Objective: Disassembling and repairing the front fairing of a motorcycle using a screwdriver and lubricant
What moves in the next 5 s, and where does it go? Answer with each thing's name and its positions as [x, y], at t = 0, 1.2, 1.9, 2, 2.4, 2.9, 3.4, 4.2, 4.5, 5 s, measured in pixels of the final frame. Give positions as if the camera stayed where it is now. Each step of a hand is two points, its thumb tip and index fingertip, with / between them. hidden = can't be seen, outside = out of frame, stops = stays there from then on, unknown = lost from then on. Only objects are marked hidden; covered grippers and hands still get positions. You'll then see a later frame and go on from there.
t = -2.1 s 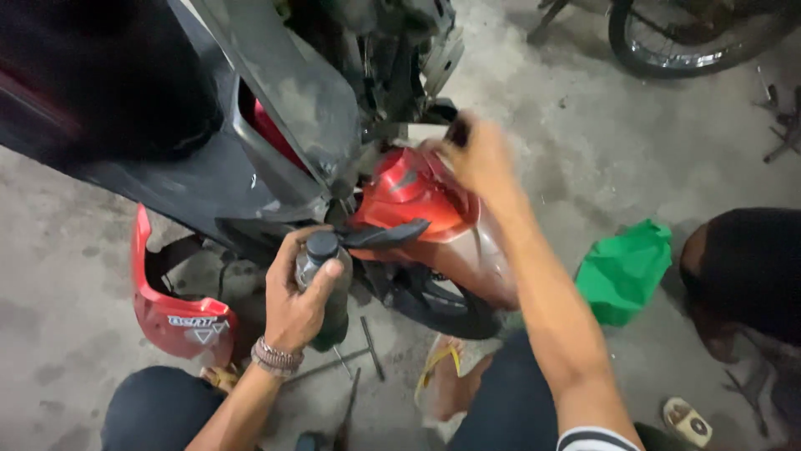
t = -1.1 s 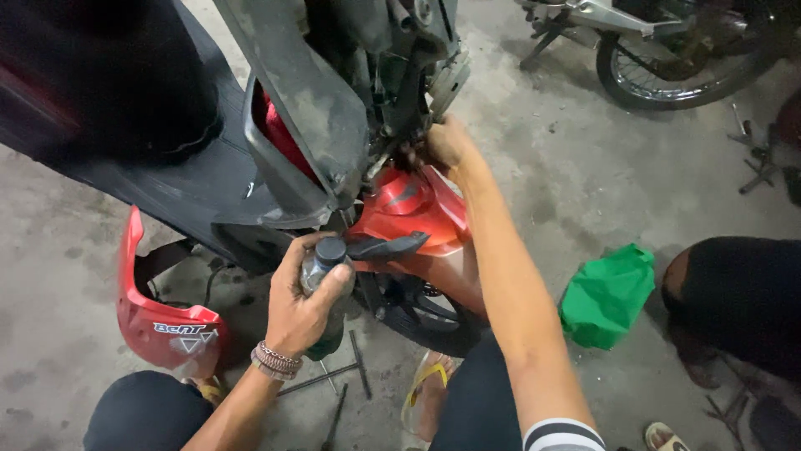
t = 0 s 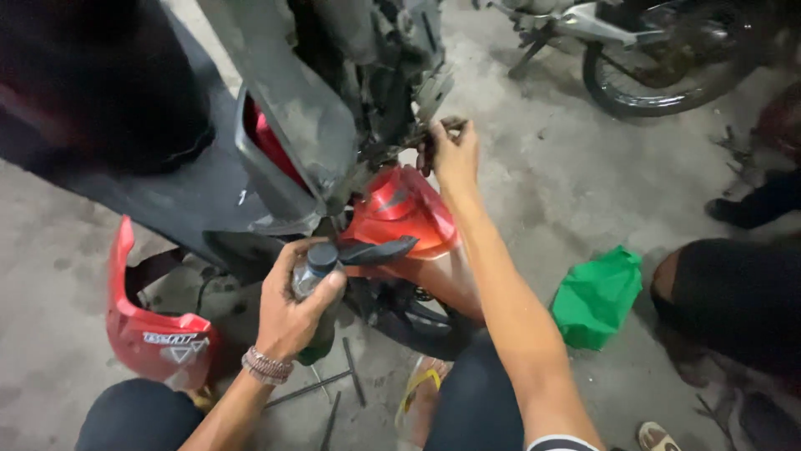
small plastic bottle with dark cap: [317, 269] [350, 306] [334, 298] [330, 305] [340, 300] [342, 306] [346, 303] [329, 303] stops
small thin cleaning brush: [432, 132] [364, 248] [345, 236] [340, 242] [351, 239] [351, 244] [356, 244] [337, 247] stops
dirty brown rag: hidden [506, 91] [412, 191] [435, 181] [390, 188] [478, 201] [400, 186] [474, 177] [387, 176] [433, 163]
left hand: [344, 280]/[328, 245] [378, 335]/[371, 302] [363, 325]/[355, 295] [361, 332]/[352, 301] [368, 329]/[360, 297] [369, 334]/[359, 298] [375, 331]/[366, 297] [357, 329]/[347, 297] [364, 328]/[355, 298] [356, 330]/[351, 300]
right hand: [437, 121]/[442, 123] [560, 83]/[570, 59] [430, 217]/[433, 220] [462, 183]/[466, 186] [396, 210]/[403, 182] [468, 206]/[489, 204] [398, 200]/[399, 187] [453, 186]/[471, 174] [397, 194]/[397, 177] [435, 166]/[435, 167]

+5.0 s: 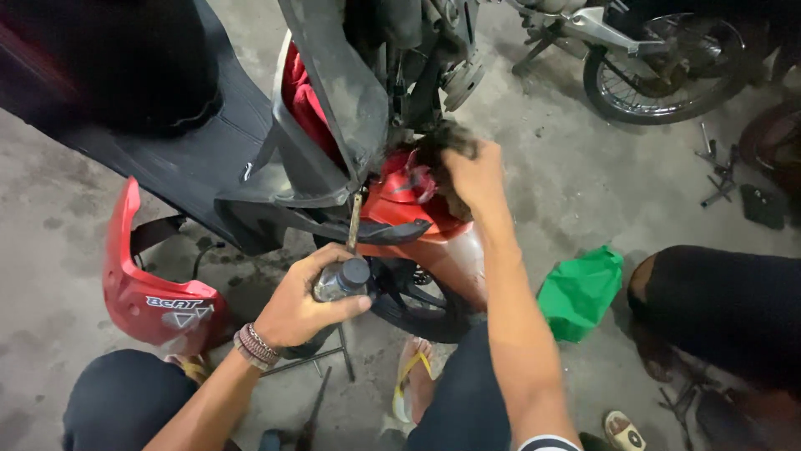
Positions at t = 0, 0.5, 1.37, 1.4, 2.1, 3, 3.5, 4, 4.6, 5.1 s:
small plastic bottle with dark cap: [342, 278] [328, 285] [336, 296] [334, 294] [345, 288] [326, 277] [343, 261] [339, 261] [344, 267] [346, 270]
small thin cleaning brush: [354, 222] [347, 231] [349, 248] [351, 253] [336, 238] [396, 174] [386, 169] hidden hidden [394, 155]
dirty brown rag: [448, 153] [402, 313] [354, 338] stops
left hand: [364, 306]/[358, 278] [355, 315]/[352, 281] [359, 326]/[372, 271] [358, 327]/[370, 270] [369, 315]/[365, 253] [355, 306]/[361, 249] [367, 284]/[342, 211] [366, 283]/[351, 223] [369, 291]/[354, 230] [369, 292]/[351, 232]
right hand: [448, 157]/[448, 158] [404, 329]/[406, 309] [377, 300]/[378, 291] [380, 302]/[382, 292] [383, 309]/[380, 263] [417, 191]/[422, 167] [379, 181]/[391, 174] [382, 177]/[392, 161] [382, 176]/[378, 170] [391, 170]/[392, 168]

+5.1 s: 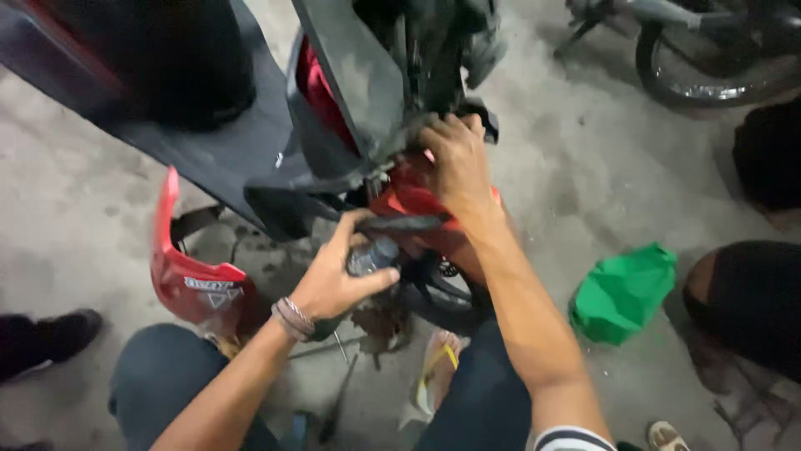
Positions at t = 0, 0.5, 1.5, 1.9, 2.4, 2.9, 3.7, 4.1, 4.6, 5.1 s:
small plastic bottle with dark cap: [372, 256] [371, 252] [377, 258] [378, 257] [379, 257] [377, 257] [363, 249] [365, 244] [345, 234] [348, 245]
small thin cleaning brush: [419, 140] [441, 138] hidden hidden [426, 152] [419, 168] [435, 160] [447, 159] [419, 175] [398, 144]
left hand: [394, 278]/[377, 219] [393, 274]/[377, 217] [396, 277]/[377, 217] [396, 278]/[379, 221] [395, 277]/[381, 216] [395, 279]/[382, 215] [387, 271]/[375, 206] [387, 267]/[376, 207] [374, 261]/[363, 206] [371, 269]/[363, 213]
right hand: [417, 155]/[418, 153] [428, 150]/[440, 133] [385, 144]/[390, 137] [380, 180]/[387, 171] [447, 157]/[439, 162] [440, 168]/[438, 162] [454, 163]/[456, 156] [468, 138]/[468, 144] [449, 143]/[445, 156] [400, 123]/[410, 91]

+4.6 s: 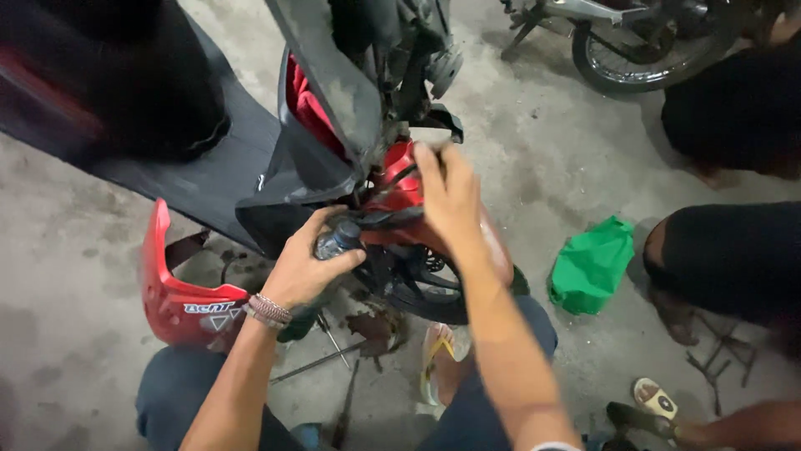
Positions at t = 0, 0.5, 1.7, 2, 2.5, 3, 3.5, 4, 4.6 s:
small plastic bottle with dark cap: [337, 241] [340, 251] [345, 250] stops
small thin cleaning brush: [398, 178] [375, 154] hidden hidden [396, 109] [400, 111] [403, 114] [408, 132] [410, 137]
right hand: [421, 146]/[419, 159] [375, 135]/[380, 105] [365, 136]/[367, 125] [372, 126]/[371, 113] [404, 101]/[403, 82] [374, 135]/[373, 124] [408, 108]/[413, 102] [413, 129]/[416, 125] [420, 126]/[426, 125]

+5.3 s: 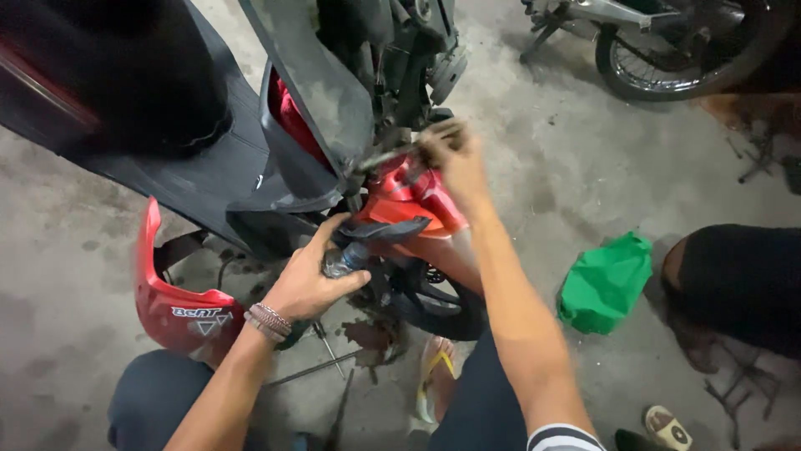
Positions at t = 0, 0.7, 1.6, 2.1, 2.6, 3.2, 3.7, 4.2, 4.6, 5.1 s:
small thin cleaning brush: [403, 150] [400, 153] hidden hidden hidden hidden [389, 142] [410, 127] [421, 139] [384, 151]
right hand: [425, 138]/[430, 132] [405, 158]/[409, 147] [363, 143]/[361, 128] [365, 138]/[364, 120] [366, 153]/[370, 131] [371, 147]/[362, 127] [400, 133]/[394, 128] [414, 120]/[415, 126] [440, 134]/[446, 129] [384, 156]/[386, 150]

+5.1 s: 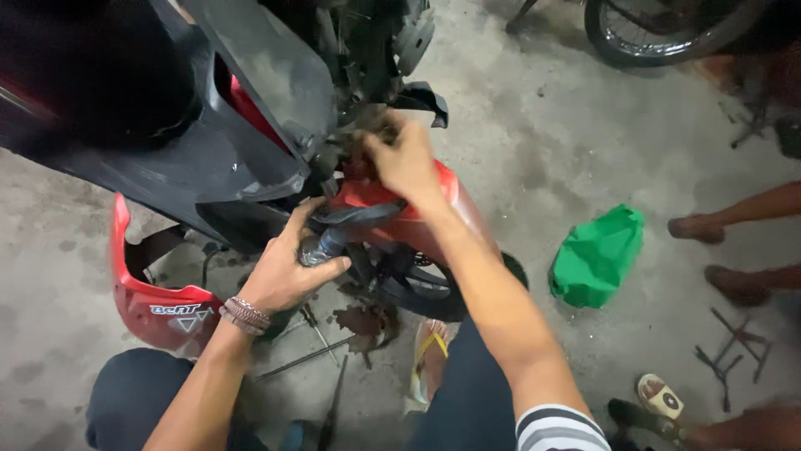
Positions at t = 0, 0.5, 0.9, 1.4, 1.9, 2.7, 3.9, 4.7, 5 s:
small thin cleaning brush: [363, 133] [382, 126] [392, 123] [375, 129] [350, 139] [353, 131] hidden hidden [367, 115]
right hand: [363, 138]/[365, 132] [380, 132]/[380, 125] [423, 115]/[425, 114] [392, 131]/[393, 129] [359, 144]/[371, 143] [362, 135]/[371, 133] [373, 120]/[381, 111] [403, 131]/[401, 121] [379, 144]/[389, 143]

